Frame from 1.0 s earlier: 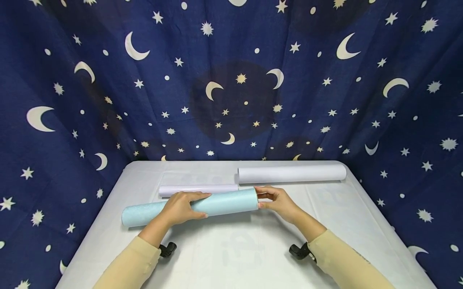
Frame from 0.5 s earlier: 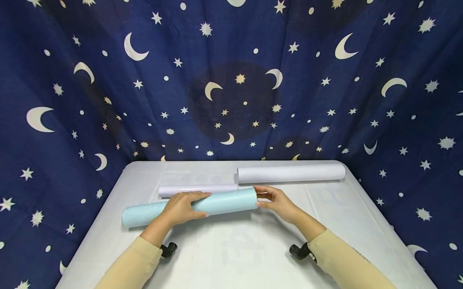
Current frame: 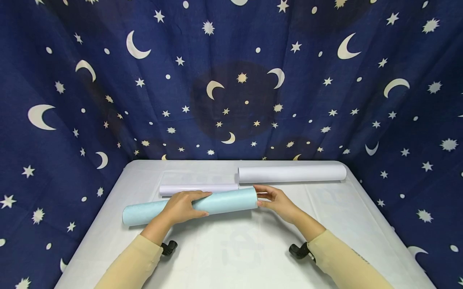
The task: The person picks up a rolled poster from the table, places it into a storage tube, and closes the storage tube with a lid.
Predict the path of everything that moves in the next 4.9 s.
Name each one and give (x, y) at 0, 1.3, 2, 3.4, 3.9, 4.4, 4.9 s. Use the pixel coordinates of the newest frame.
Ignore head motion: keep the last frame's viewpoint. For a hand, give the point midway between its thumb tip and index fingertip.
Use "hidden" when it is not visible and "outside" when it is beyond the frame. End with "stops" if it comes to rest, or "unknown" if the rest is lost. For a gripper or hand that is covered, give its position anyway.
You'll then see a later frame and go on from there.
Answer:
light blue storage tube: (191, 206) (182, 203) (172, 194) (169, 178) (172, 176) (174, 179) (176, 177)
left hand: (216, 205) (209, 202) (199, 192) (196, 176) (198, 173) stops
right hand: (262, 196) (271, 193) (279, 186) (288, 171) stops

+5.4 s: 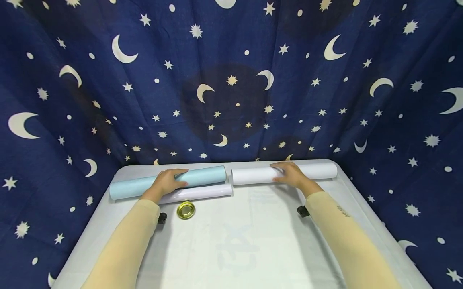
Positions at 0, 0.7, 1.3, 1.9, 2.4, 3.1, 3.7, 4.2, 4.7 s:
white storage tube: (285, 173) (284, 173) (284, 173) (288, 177) (291, 182) (294, 186) (295, 188) stops
rolled white poster: (192, 193) (192, 193) (192, 193) (192, 193) (192, 193) (192, 193) (192, 193) (188, 194) (182, 193)
left hand: (195, 177) (195, 177) (195, 183) (193, 190) (195, 192) (195, 195) (194, 196) (190, 196) (182, 195)
right hand: (280, 172) (278, 173) (279, 173) (281, 177) (283, 181) (283, 182) (282, 184) (281, 186) (282, 189)

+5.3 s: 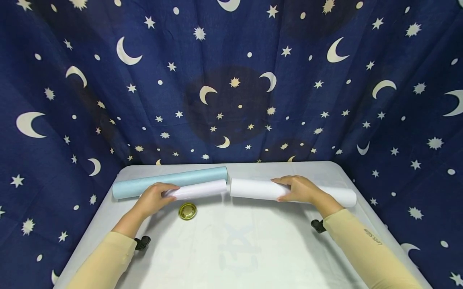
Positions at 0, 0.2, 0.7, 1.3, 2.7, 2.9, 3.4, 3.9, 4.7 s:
white storage tube: (293, 192) (291, 192) (289, 191) (285, 192) (280, 195) (278, 195) (278, 194) (282, 195) (284, 195)
rolled white poster: (184, 192) (186, 193) (190, 193) (195, 194) (212, 197) (213, 197) (212, 196) (210, 195) (207, 195)
left hand: (184, 194) (186, 195) (192, 195) (198, 196) (215, 198) (217, 198) (214, 194) (196, 195) (192, 198)
right hand: (282, 191) (282, 191) (280, 191) (277, 192) (272, 195) (271, 195) (271, 194) (274, 195) (275, 195)

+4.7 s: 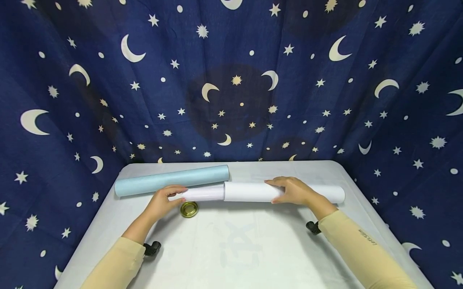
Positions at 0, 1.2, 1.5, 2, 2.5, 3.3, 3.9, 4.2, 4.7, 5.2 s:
rolled white poster: (208, 192) (216, 193) (216, 193) (216, 194) (217, 194) (218, 195) hidden hidden hidden hidden
left hand: (193, 195) (209, 194) (214, 193) (219, 195) (221, 195) (222, 196) (227, 196) (227, 196) (225, 197) (210, 197)

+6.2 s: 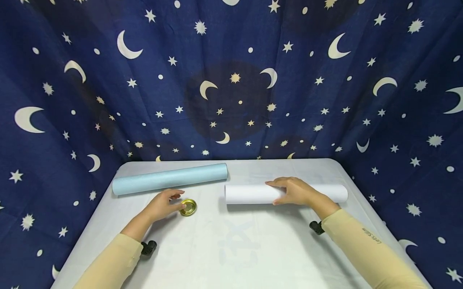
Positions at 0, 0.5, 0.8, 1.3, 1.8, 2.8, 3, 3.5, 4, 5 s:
gold metal lid: (188, 207) (188, 207) (188, 207) (188, 206) (188, 206) (188, 204) (190, 204) (194, 200) (199, 195) (213, 195)
left hand: (191, 199) (191, 204) (193, 205) (198, 207) (198, 209) (198, 206) (200, 206) (204, 202) (208, 196) (221, 196)

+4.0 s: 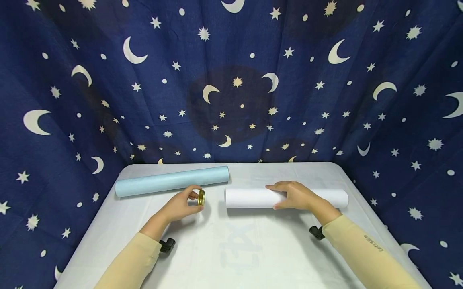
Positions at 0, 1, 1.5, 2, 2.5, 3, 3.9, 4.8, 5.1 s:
gold metal lid: (201, 197) (215, 197) (219, 198) (220, 198) (220, 198) (220, 198) (220, 195) stops
left hand: (210, 199) (223, 198) (226, 199) (228, 199) (227, 200) (228, 199) (229, 196) stops

